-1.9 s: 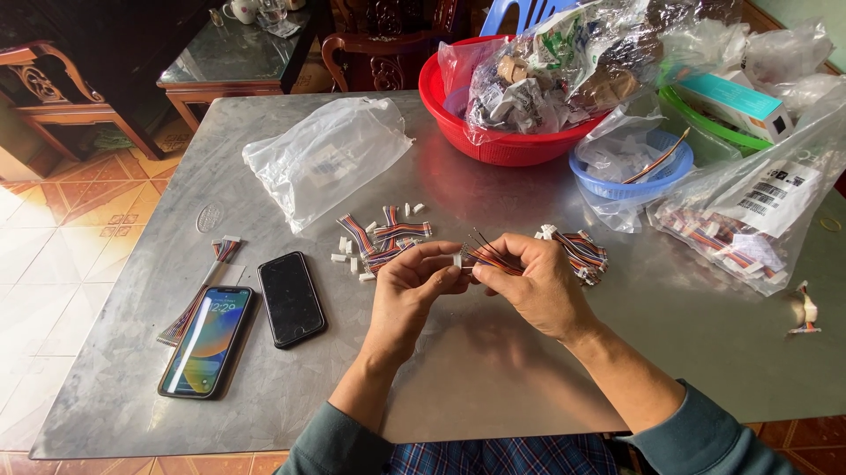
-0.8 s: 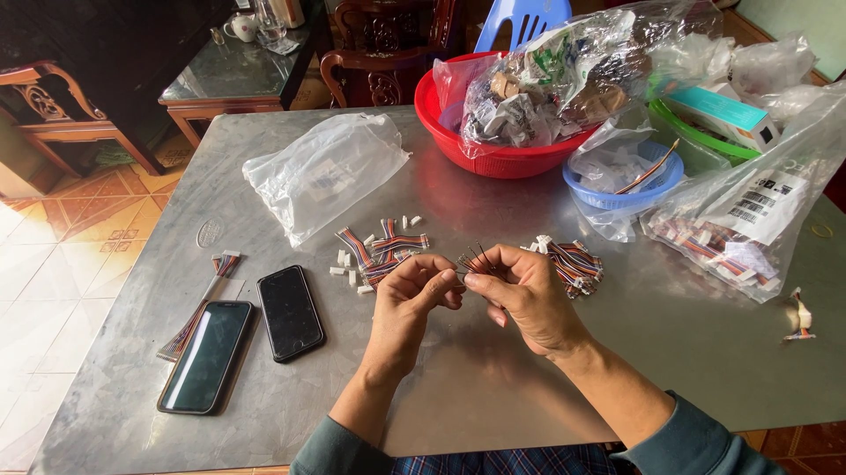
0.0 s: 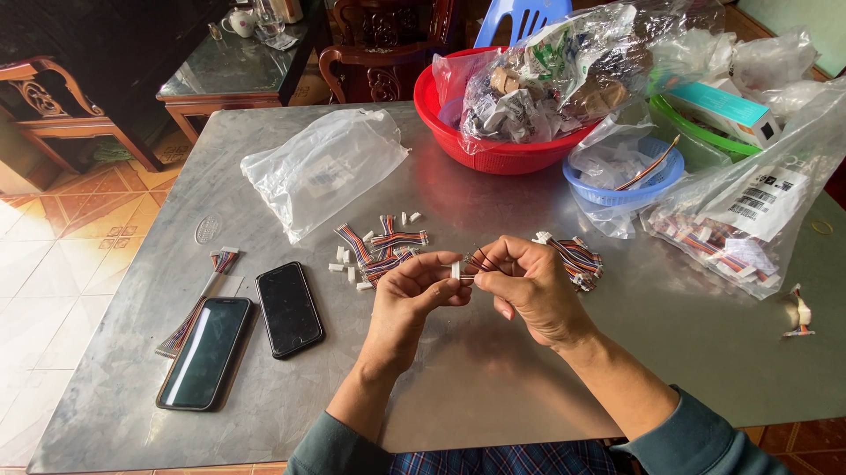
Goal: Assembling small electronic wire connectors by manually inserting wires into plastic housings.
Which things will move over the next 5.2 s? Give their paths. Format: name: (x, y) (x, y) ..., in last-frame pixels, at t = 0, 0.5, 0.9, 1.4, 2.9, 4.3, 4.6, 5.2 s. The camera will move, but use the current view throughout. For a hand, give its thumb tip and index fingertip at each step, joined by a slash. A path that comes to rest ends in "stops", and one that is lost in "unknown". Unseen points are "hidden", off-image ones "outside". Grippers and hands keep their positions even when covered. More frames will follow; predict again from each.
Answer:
left hand: (458, 282)/(457, 256) (457, 282)/(456, 256) (456, 281)/(457, 255) (457, 282)/(457, 254) (453, 278)/(450, 261) (451, 266)/(453, 266) (451, 268)/(455, 264) (459, 283)/(457, 259)
right hand: (473, 280)/(482, 279) (472, 279)/(479, 278) (473, 280)/(480, 280) (471, 277)/(478, 279) (467, 279)/(467, 279) (461, 283)/(460, 275) (465, 275)/(468, 273) (476, 281)/(480, 278)

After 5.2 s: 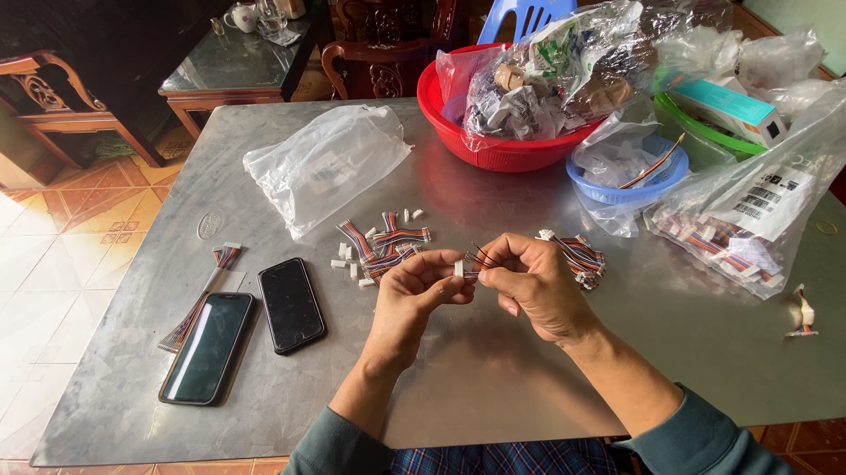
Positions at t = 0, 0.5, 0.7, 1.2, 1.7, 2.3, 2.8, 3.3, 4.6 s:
right hand: (478, 278)/(482, 275) (477, 279)/(483, 277) (475, 277)/(480, 277) (472, 274)/(477, 277) (471, 276)/(476, 277) (465, 282)/(466, 279) (468, 273)/(465, 278) (462, 273)/(462, 273) (477, 278)/(487, 279)

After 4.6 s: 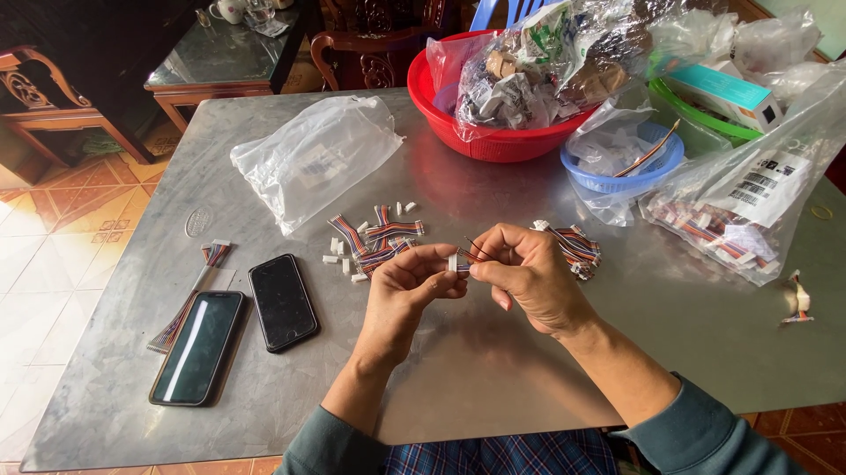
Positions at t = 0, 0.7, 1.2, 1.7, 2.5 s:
right hand: (470, 271)/(481, 272) (463, 264)/(468, 264) (458, 271)/(461, 268) (461, 270)/(462, 270) (475, 266)/(480, 267)

